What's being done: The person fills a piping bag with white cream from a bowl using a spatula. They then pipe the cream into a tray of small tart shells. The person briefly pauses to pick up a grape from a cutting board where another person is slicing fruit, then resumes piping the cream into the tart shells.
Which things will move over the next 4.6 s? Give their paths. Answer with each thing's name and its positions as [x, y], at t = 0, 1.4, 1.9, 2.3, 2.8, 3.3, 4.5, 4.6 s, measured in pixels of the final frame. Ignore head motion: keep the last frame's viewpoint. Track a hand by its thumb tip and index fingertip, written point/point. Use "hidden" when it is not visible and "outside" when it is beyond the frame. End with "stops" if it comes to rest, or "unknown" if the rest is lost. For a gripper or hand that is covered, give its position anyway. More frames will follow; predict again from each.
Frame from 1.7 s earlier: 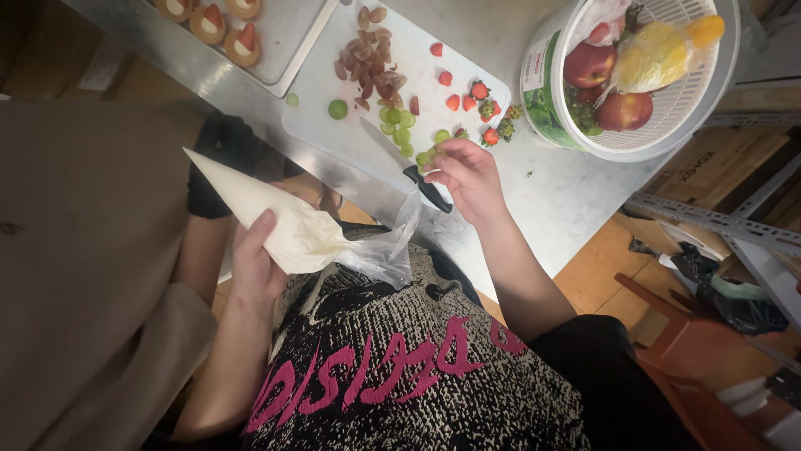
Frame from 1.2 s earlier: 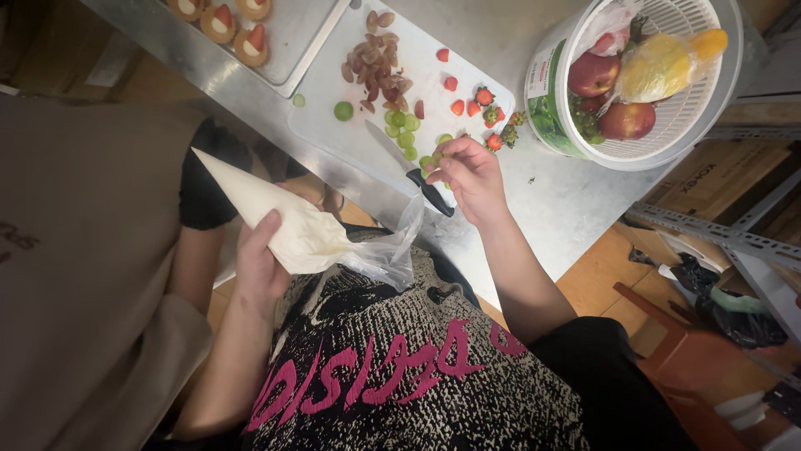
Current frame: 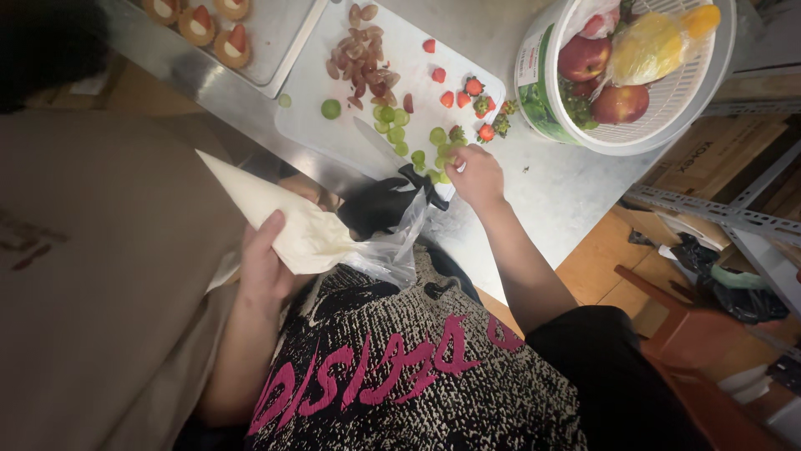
piping bag of white cream: [289, 224] [285, 193] [260, 193] [235, 181] [215, 173] [207, 170] [273, 162] [293, 167]
green grape slice: hidden [446, 123] [380, 59] [295, 12] [239, 42] stops
left hand: [280, 213]/[299, 196] [278, 179]/[291, 167] [262, 183]/[267, 166] [247, 182]/[249, 164] [223, 168]/[227, 150] [212, 168]/[221, 149] [271, 143]/[283, 134] [289, 151]/[300, 140]
right hand: [447, 167]/[449, 157] [458, 126]/[450, 118] [386, 64]/[386, 61] [309, 20]/[312, 23] [256, 48]/[262, 45] [250, 50]/[264, 50] [403, 188]/[407, 188] [427, 201]/[430, 200]

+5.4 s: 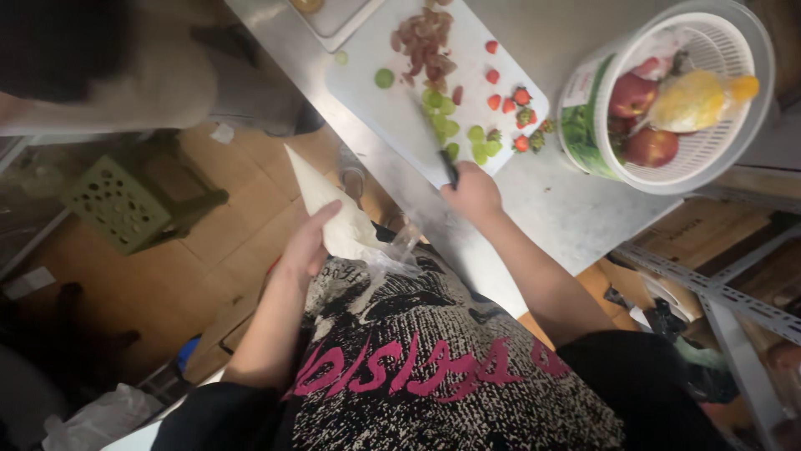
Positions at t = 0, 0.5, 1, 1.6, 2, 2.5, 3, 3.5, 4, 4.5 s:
piping bag of white cream: [335, 217] [335, 168] [354, 168] [448, 201] [499, 204] [474, 204] [472, 209] [471, 204] [469, 222] [463, 215]
black-handled knife: [442, 150] [392, 57] [534, 98] [539, 115] [548, 126] [551, 124] [535, 118] [531, 124] [538, 112] [533, 134]
whole green grape: [384, 78] [379, 76] [494, 113] [504, 134] [514, 145] [516, 146] [504, 143] [501, 147] [511, 135] [508, 154]
left hand: [337, 203]/[349, 199] [345, 171]/[350, 155] [367, 171]/[370, 155] [448, 227]/[466, 152] [496, 229]/[521, 136] [474, 226]/[490, 147] [473, 231]/[501, 147] [467, 228]/[500, 152] [461, 248]/[501, 170] [461, 237]/[490, 159]
right hand: [449, 182]/[457, 173] [367, 79]/[396, 77] [488, 126]/[505, 114] [505, 147]/[512, 133] [516, 160]/[521, 144] [522, 153]/[521, 141] [509, 150]/[509, 139] [510, 156]/[505, 147] [528, 133]/[506, 134] [525, 151]/[507, 152]

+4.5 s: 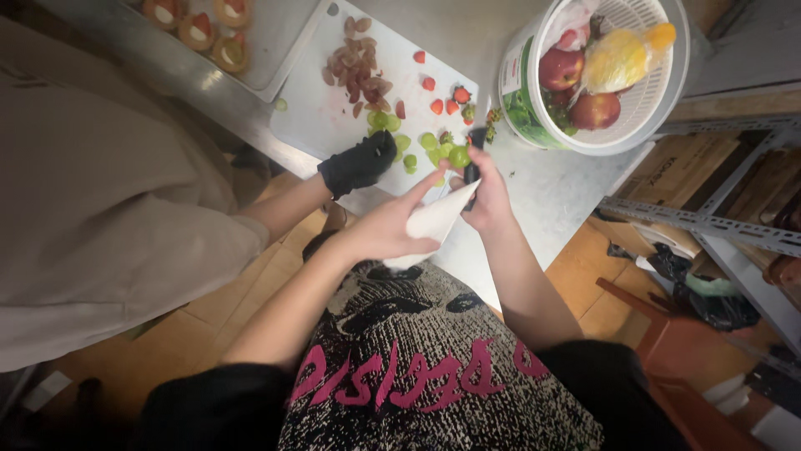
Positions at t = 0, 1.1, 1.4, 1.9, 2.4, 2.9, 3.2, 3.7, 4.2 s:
piping bag of white cream: [429, 227] [383, 256] [390, 251] [447, 295] [508, 378] outside outside outside outside
black-handled knife: [477, 133] [492, 195] [497, 195] [513, 224] [513, 224] [513, 224] [513, 224] hidden hidden
whole green grape: [459, 157] [429, 177] [429, 177] [429, 177] [429, 177] hidden hidden hidden hidden
left hand: [433, 248]/[440, 168] [397, 259]/[385, 220] [402, 252]/[394, 220] [456, 296]/[435, 273] [525, 436]/[498, 412] outside outside outside outside
right hand: [474, 150]/[459, 154] [493, 216]/[502, 205] [498, 222]/[513, 200] [458, 191]/[451, 158] [517, 308]/[512, 307] outside outside outside outside

